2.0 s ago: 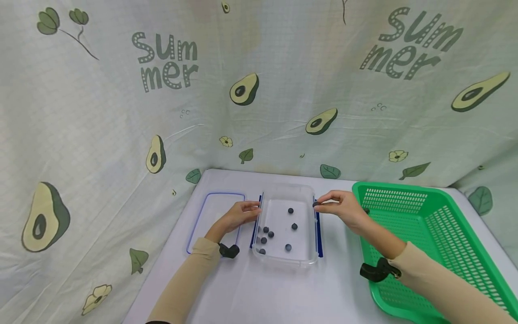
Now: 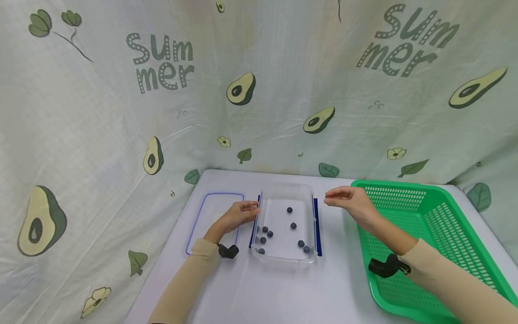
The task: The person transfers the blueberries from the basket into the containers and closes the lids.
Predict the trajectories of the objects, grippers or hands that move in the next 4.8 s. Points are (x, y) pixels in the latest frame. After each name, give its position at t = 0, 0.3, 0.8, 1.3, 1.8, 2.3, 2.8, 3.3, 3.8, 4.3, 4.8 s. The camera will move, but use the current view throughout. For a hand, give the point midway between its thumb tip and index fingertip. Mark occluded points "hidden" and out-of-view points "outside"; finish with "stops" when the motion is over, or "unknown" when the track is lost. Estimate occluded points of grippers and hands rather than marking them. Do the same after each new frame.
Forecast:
blueberry: (365, 209) (365, 209) (365, 209) (365, 209) (365, 209) (364, 208) (364, 211) (368, 204) (370, 200) (369, 197) (358, 196)
right hand: (328, 200) (348, 193) (369, 192) (379, 199) (377, 206) (372, 209) (369, 210) (374, 205) (378, 200) (377, 197) (365, 195)

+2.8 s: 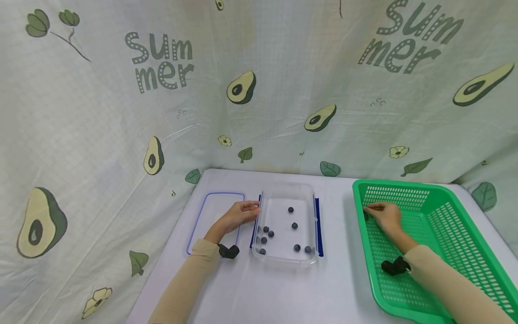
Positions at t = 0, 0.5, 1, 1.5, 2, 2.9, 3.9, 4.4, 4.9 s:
blueberry: (366, 210) (370, 203) (373, 199) (372, 197) (360, 195) (323, 202) (296, 209) (291, 218) (288, 223)
right hand: (372, 209) (376, 203) (380, 198) (379, 195) (367, 194) (328, 201) (301, 208) (295, 217) (294, 220)

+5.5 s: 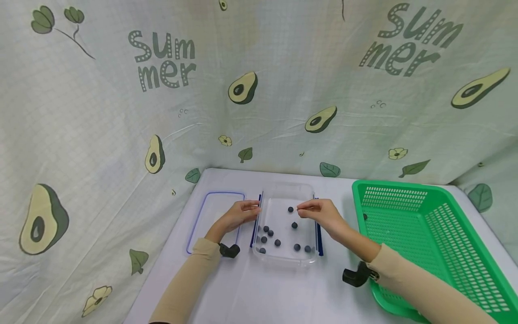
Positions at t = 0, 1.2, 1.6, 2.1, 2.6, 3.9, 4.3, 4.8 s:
right hand: (300, 213) (342, 195) (357, 192) (371, 192) (379, 196) (370, 216) stops

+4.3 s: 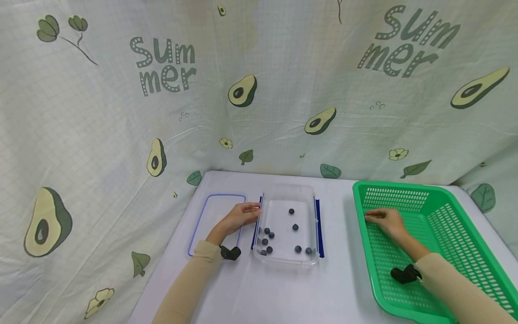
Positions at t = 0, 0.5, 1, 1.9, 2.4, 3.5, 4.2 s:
blueberry: (367, 217) (366, 217) (366, 216) (367, 210) (370, 206) (366, 201) (352, 199)
right hand: (370, 218) (370, 220) (370, 218) (372, 212) (375, 208) (372, 203) (359, 203)

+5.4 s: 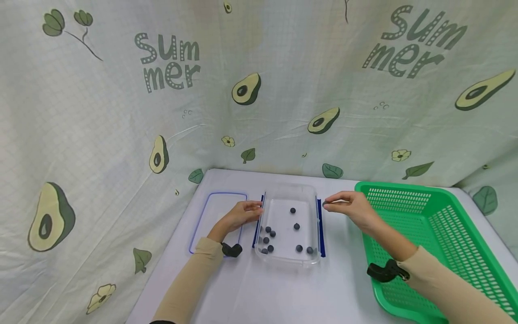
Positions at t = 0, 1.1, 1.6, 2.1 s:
blueberry: (325, 203) (298, 220) (296, 224) (276, 227)
right hand: (329, 205) (300, 224) (300, 226) (309, 216)

